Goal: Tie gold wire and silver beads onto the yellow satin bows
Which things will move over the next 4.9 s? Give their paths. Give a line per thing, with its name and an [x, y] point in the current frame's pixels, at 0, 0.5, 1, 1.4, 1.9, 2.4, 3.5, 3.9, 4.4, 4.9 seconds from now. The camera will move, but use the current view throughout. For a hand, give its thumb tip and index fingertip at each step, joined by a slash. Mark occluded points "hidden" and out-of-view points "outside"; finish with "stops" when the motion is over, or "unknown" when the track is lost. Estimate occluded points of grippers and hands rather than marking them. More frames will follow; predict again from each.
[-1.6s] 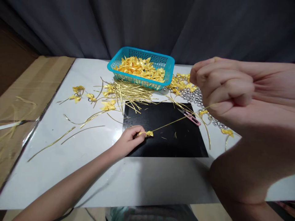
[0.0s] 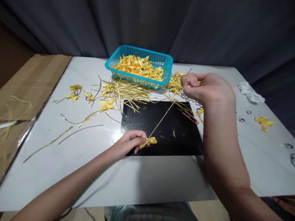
pink thread snips: [188, 115] [188, 115] [188, 115] [188, 115] [186, 112] [197, 120] hidden hidden hidden hidden
left hand: [147, 139]/[141, 147] [148, 140]/[141, 148] [150, 143]/[150, 139] [150, 145]/[155, 138] [150, 143]/[154, 134] [149, 144]/[154, 133] [150, 147]/[156, 136] stops
right hand: [188, 84]/[206, 78] [182, 80]/[198, 79] [174, 81]/[184, 78] [184, 90]/[186, 90] [187, 115]/[184, 118] [196, 118]/[191, 122] [156, 139]/[161, 156] [153, 138]/[158, 154] stops

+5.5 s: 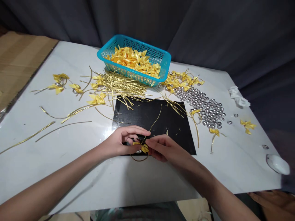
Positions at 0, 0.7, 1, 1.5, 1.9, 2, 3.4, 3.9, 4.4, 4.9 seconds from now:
yellow satin bow with silver bead: [142, 148] [141, 150] [141, 147] [142, 140] [143, 134] [143, 136] [145, 139] [143, 140] [146, 132] [146, 133]
pink thread snips: [147, 139] [145, 141] hidden hidden hidden hidden hidden [180, 139] stops
left hand: [142, 147]/[150, 136] [142, 150]/[151, 138] [142, 146]/[150, 133] [142, 141]/[145, 123] [141, 135]/[143, 122] [141, 135]/[143, 123] [141, 138]/[144, 124] [139, 129]/[140, 124] [142, 132]/[141, 135] [142, 130]/[140, 133]
right hand: [144, 138]/[150, 155] [143, 140]/[150, 155] [148, 140]/[156, 154] [150, 138]/[151, 138] [147, 136]/[147, 138] [147, 137]/[146, 138] [152, 126]/[153, 132] [141, 133]/[141, 133] [144, 131]/[146, 126] [143, 138]/[144, 130]

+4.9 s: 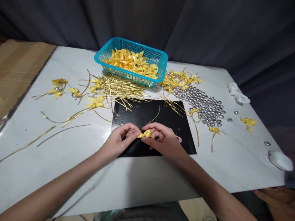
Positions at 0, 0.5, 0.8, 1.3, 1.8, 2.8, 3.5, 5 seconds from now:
pink thread snips: [178, 139] [178, 139] [173, 134] [167, 127] [158, 134] [157, 136] [156, 137] [154, 137]
right hand: [141, 139]/[142, 131] [144, 136]/[141, 135] [153, 125]/[153, 129] [168, 131]/[168, 127] [155, 135]/[161, 139] [152, 140]/[156, 140] [152, 140]/[157, 142] [151, 141]/[153, 141]

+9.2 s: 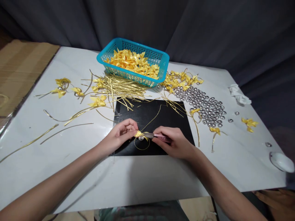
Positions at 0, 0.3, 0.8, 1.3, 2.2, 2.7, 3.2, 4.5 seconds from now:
yellow satin bow with silver bead: [140, 135] [140, 135] [140, 135] [140, 135] [144, 137] [144, 134] [149, 130] [146, 135]
gold wire strand: [154, 118] [154, 118] [154, 118] [154, 118] [155, 112] stops
pink thread snips: [156, 136] [155, 136] [156, 136] [155, 136] [156, 123] [159, 121] stops
left hand: [139, 130]/[136, 131] [140, 130]/[136, 131] [140, 130]/[136, 131] [140, 130]/[136, 132] [141, 132]/[137, 134] [147, 137]/[145, 135] [143, 131]/[140, 135] [146, 135]/[141, 142]
right hand: [154, 140]/[156, 140] [153, 140]/[154, 140] [154, 140]/[157, 141] [153, 140]/[156, 140] [152, 131]/[152, 129] [145, 135]/[145, 135] [150, 129]/[151, 128] [148, 132]/[150, 133]

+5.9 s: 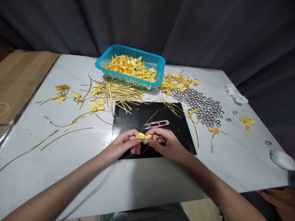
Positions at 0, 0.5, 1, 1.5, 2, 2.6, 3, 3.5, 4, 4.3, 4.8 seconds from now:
yellow satin bow with silver bead: [145, 138] [145, 140] [142, 140] [144, 140] [146, 138] [145, 139] [143, 140] [140, 143] [141, 143] [142, 141] [144, 142]
left hand: [143, 138]/[139, 145] [143, 138]/[141, 148] [143, 140]/[140, 149] [142, 137]/[140, 145] [146, 140]/[145, 145] [143, 134]/[138, 141] [143, 135]/[139, 136] [142, 136]/[136, 139] [142, 140]/[138, 136] [141, 143]/[134, 135] [145, 141]/[134, 137]
right hand: [146, 140]/[145, 139] [146, 142]/[144, 142] [149, 143]/[140, 143] [145, 146]/[142, 138] [147, 143]/[144, 137] [149, 143]/[151, 142] [143, 142]/[144, 143] [144, 138]/[147, 141] [145, 137]/[150, 143] [145, 137]/[150, 142] [143, 143]/[142, 140]

